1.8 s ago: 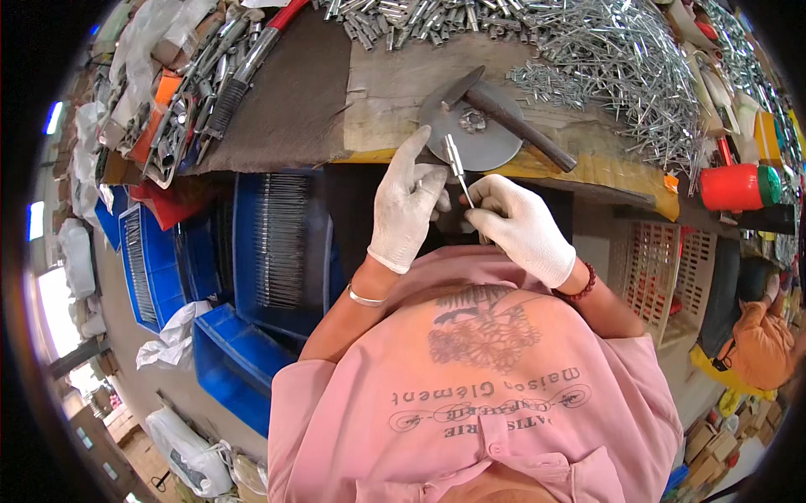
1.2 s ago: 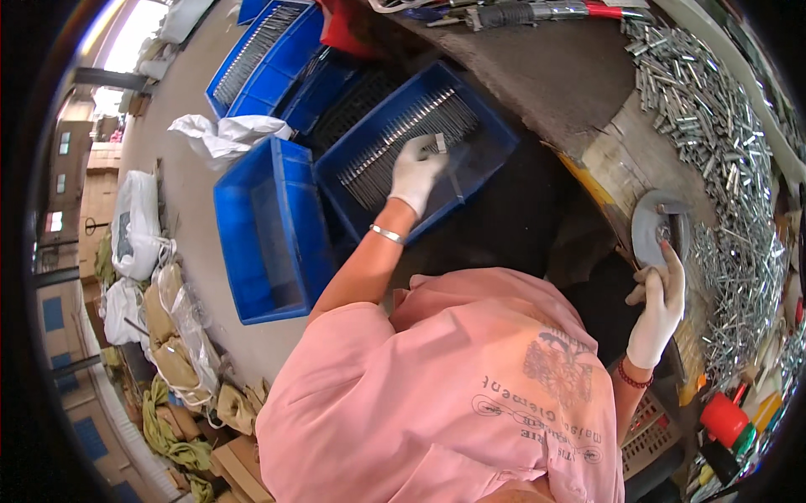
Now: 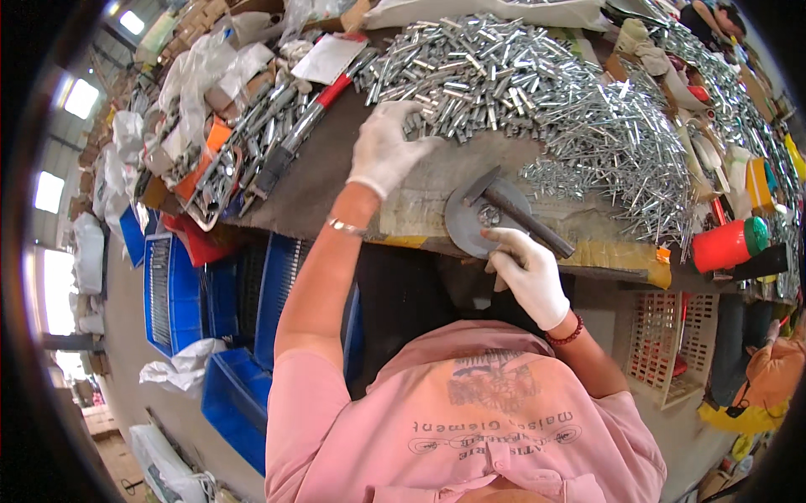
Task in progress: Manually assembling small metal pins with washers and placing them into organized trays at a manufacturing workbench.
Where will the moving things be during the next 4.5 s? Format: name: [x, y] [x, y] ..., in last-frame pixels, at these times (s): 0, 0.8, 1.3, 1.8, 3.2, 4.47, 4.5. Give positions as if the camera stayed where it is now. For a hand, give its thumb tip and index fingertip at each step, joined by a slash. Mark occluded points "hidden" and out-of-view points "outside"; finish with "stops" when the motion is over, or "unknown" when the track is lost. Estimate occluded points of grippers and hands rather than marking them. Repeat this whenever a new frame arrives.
handful of metal sleeves: [418, 122] [444, 102] [395, 146] [382, 153] hidden hidden hidden
left hand: [429, 142]/[417, 115] [467, 129]/[458, 119] [410, 152]/[400, 147] [474, 155]/[472, 138] [455, 152]/[445, 146] [522, 125]/[516, 101] [520, 126]/[515, 102]
right hand: [495, 257]/[484, 235] [589, 227]/[587, 211] [588, 229]/[587, 215] [589, 230]/[588, 216] [582, 232]/[582, 219] stops

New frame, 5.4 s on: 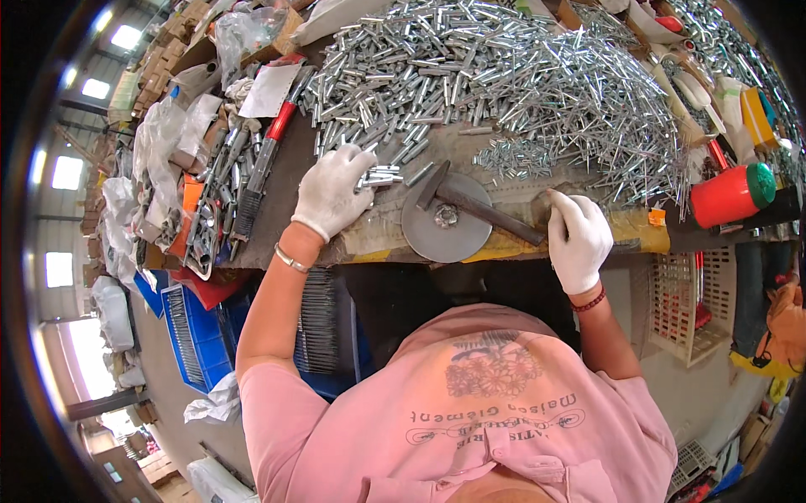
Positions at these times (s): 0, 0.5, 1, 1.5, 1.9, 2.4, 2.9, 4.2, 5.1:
handful of metal sleeves: [373, 174] [337, 187] hidden hidden hidden hidden hidden hidden hidden
left hand: [364, 187]/[371, 163] [476, 129]/[475, 123] [384, 178]/[384, 171] [365, 243]/[361, 236] [368, 226]/[364, 218] [366, 194]/[340, 173] [397, 199]/[344, 164] [399, 211]/[379, 177] [366, 216]/[358, 200]
right hand: [557, 209]/[553, 195] [556, 211]/[550, 197] [559, 203]/[551, 190] [554, 208]/[550, 198] [551, 134]/[548, 130] [537, 132]/[541, 121] [540, 134]/[533, 136] [454, 138]/[453, 126] [613, 193]/[609, 187]

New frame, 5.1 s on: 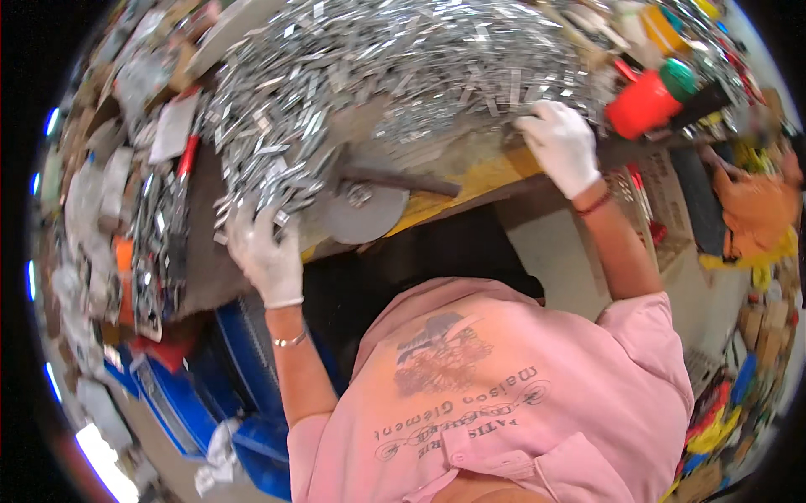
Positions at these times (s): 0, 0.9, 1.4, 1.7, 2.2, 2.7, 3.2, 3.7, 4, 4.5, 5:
hammer with dark handle: [388, 180] [388, 180] [388, 180] [388, 180] [388, 180] [388, 180] [388, 180] [367, 175] [389, 170] [392, 202] [399, 196]
silver metal sleeve: hidden [339, 222] [358, 220] stops
thin metal pin: hidden [395, 209] [379, 209] [377, 212] [382, 211] [396, 203] [378, 210] [388, 207] [395, 203] [388, 209] [387, 208]
left hand: [290, 219]/[278, 204] [336, 225]/[328, 223] [360, 222]/[353, 215] stops
right hand: [530, 131]/[525, 125] [414, 208]/[413, 204] [399, 202]/[397, 201] [401, 207]/[392, 206] [400, 188]/[390, 187] [409, 141]/[412, 140] [380, 208]/[375, 201] [399, 191]/[379, 173] [430, 181]/[403, 153] [440, 217]/[405, 196] [444, 215]/[404, 192]

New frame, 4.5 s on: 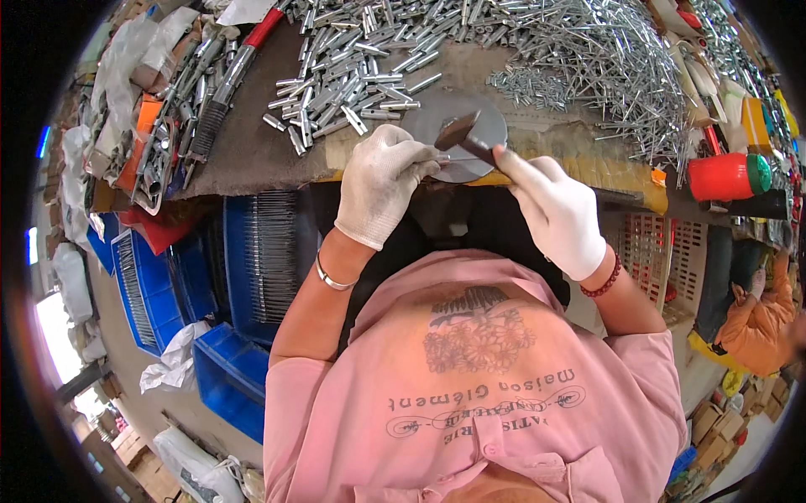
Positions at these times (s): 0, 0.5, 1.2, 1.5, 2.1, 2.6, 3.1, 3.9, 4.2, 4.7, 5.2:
hammer with dark handle: [486, 153] [495, 151] [483, 122] stops
silver metal sleeve: [437, 160] [436, 161] [433, 162] [429, 165] [275, 281] hidden hidden hidden hidden hidden hidden
thin metal pin: [467, 160] [469, 158] [456, 199] [447, 206] hidden hidden hidden hidden hidden hidden hidden
silver metal sleeve: hidden hidden hidden hidden hidden hidden hidden [419, 157] [432, 154] stops
thin metal pin: hidden hidden hidden hidden hidden hidden hidden [588, 129] [476, 159] [452, 153] [452, 154]
left hand: [430, 167]/[428, 156] [436, 167]/[430, 157] [421, 177]/[416, 149] [430, 192]/[409, 156] [283, 278]/[272, 276] [267, 268]/[258, 273] [300, 141]/[278, 124] [404, 158]/[408, 145] [428, 163]/[425, 149] [429, 157]/[425, 146] [431, 161]/[429, 152]
right hand: [520, 189]/[498, 153] [527, 189]/[504, 148] [468, 219]/[461, 210] [454, 232]/[447, 220] [509, 146]/[497, 118] [517, 151]/[502, 127] [505, 172]/[486, 156] [596, 136]/[598, 135] [497, 165]/[494, 159] [477, 154]/[472, 153] [478, 153]/[469, 146]

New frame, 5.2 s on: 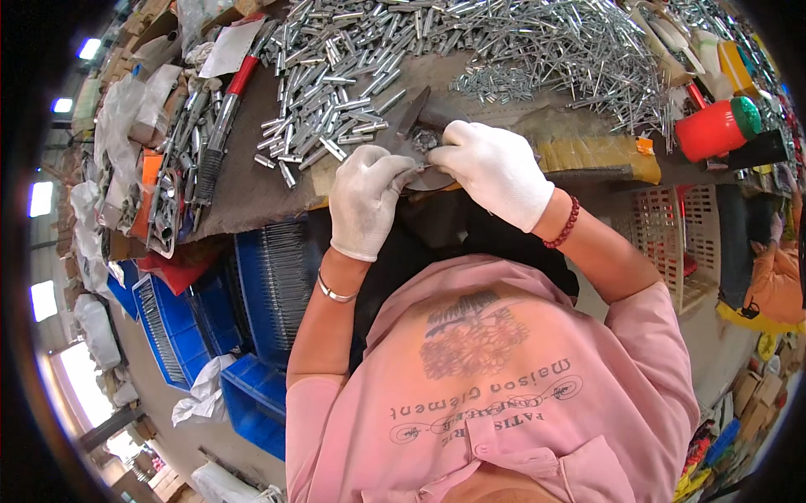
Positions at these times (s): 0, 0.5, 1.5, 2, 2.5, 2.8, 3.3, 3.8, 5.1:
hammer with dark handle: [438, 119] [438, 119] [438, 119] [438, 119] [438, 119] [438, 119] [454, 132] [469, 138] [454, 127]
thin metal pin: [429, 165] [456, 161] hidden hidden hidden hidden [448, 174] [445, 160] [439, 215]
left hand: [412, 174]/[407, 167] [416, 178]/[411, 173] [408, 175]/[408, 167] [409, 183]/[409, 175] [411, 173]/[408, 166] [412, 170]/[409, 162] [413, 179]/[409, 173] [409, 167]/[406, 162] [413, 197]/[397, 167]
right hand: [454, 159]/[444, 154] [493, 101]/[491, 99] [423, 166]/[425, 162] [428, 178]/[430, 173] [436, 154]/[433, 150] [431, 152]/[428, 149] [463, 154]/[457, 135] [504, 166]/[477, 131] [448, 231]/[441, 228]

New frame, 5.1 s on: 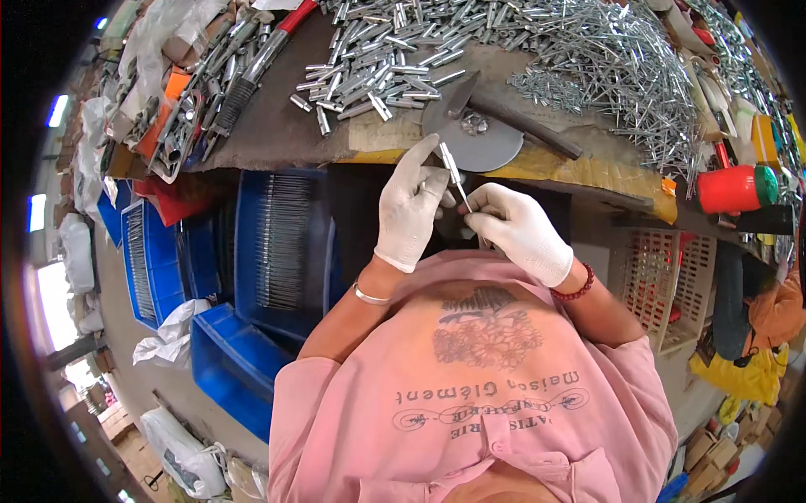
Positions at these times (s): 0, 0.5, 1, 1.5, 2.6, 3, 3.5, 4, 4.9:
silver metal sleeve: [448, 162] [330, 196] hidden hidden hidden hidden hidden hidden hidden
thin metal pin: [466, 201] [364, 228] hidden hidden hidden hidden hidden hidden hidden
thin metal pin: hidden hidden hidden hidden [600, 136] [484, 153] [469, 151] [470, 153] [496, 154]
left hand: [443, 178]/[433, 145] [340, 210]/[326, 192] [277, 266]/[266, 267] [269, 176]/[261, 173] [439, 152]/[441, 140] [447, 153]/[447, 142] [447, 154]/[446, 140] [449, 155]/[448, 143] [448, 161]/[447, 154]
right hand: [472, 219]/[465, 215] [496, 187]/[480, 163] [501, 179]/[485, 164] [489, 197]/[476, 191] [610, 136]/[612, 135] [508, 159]/[504, 154] [490, 157]/[490, 154] [485, 150]/[486, 146] [540, 105]/[539, 101]

